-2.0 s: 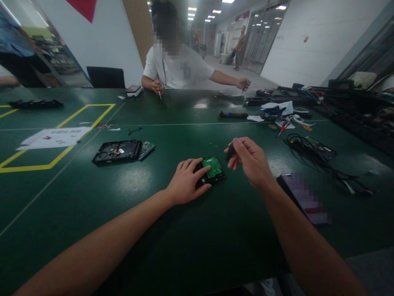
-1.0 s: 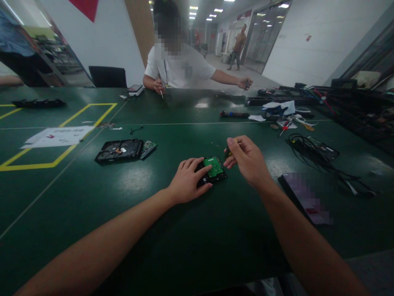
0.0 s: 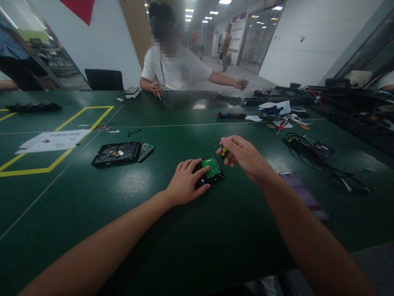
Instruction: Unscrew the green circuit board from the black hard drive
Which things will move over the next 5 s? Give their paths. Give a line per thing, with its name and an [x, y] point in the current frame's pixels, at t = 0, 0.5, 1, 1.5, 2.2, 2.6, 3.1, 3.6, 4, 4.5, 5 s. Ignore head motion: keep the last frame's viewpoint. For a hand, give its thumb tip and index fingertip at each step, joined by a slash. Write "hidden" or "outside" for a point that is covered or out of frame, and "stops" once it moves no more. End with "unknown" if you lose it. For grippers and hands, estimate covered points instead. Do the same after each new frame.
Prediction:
right hand: [221, 137]/[220, 147] [227, 138]/[225, 144] [225, 140]/[222, 143] [224, 141]/[221, 146] [227, 139]/[227, 144] [227, 142]/[221, 141] [225, 142]/[226, 146] [230, 142]/[222, 145] [226, 143]/[228, 147] [228, 142]/[225, 143] [231, 141]/[227, 145]

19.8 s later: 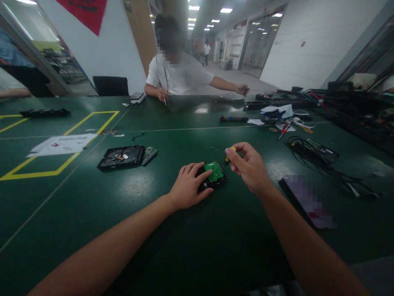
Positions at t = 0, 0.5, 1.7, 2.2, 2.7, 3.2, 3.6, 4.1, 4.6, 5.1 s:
right hand: [226, 148]/[231, 150] [233, 145]/[227, 147] [230, 147]/[229, 151] [231, 146]/[232, 149] [230, 148]/[231, 151] [235, 145]/[225, 149] [233, 146]/[229, 150] [232, 147]/[232, 152] [231, 149]/[226, 152] [235, 146]/[225, 147]

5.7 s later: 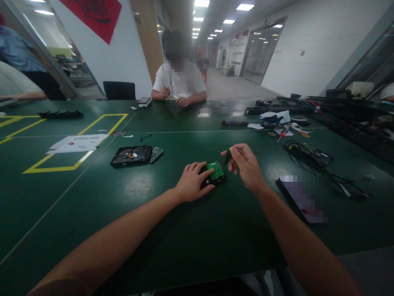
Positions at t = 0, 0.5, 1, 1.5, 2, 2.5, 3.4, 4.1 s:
right hand: [232, 147]/[232, 151] [231, 148]/[229, 152] [232, 147]/[225, 147] [232, 146]/[232, 150] [233, 144]/[228, 147] [233, 145]/[229, 144] [229, 147]/[229, 150] [234, 146]/[231, 143]

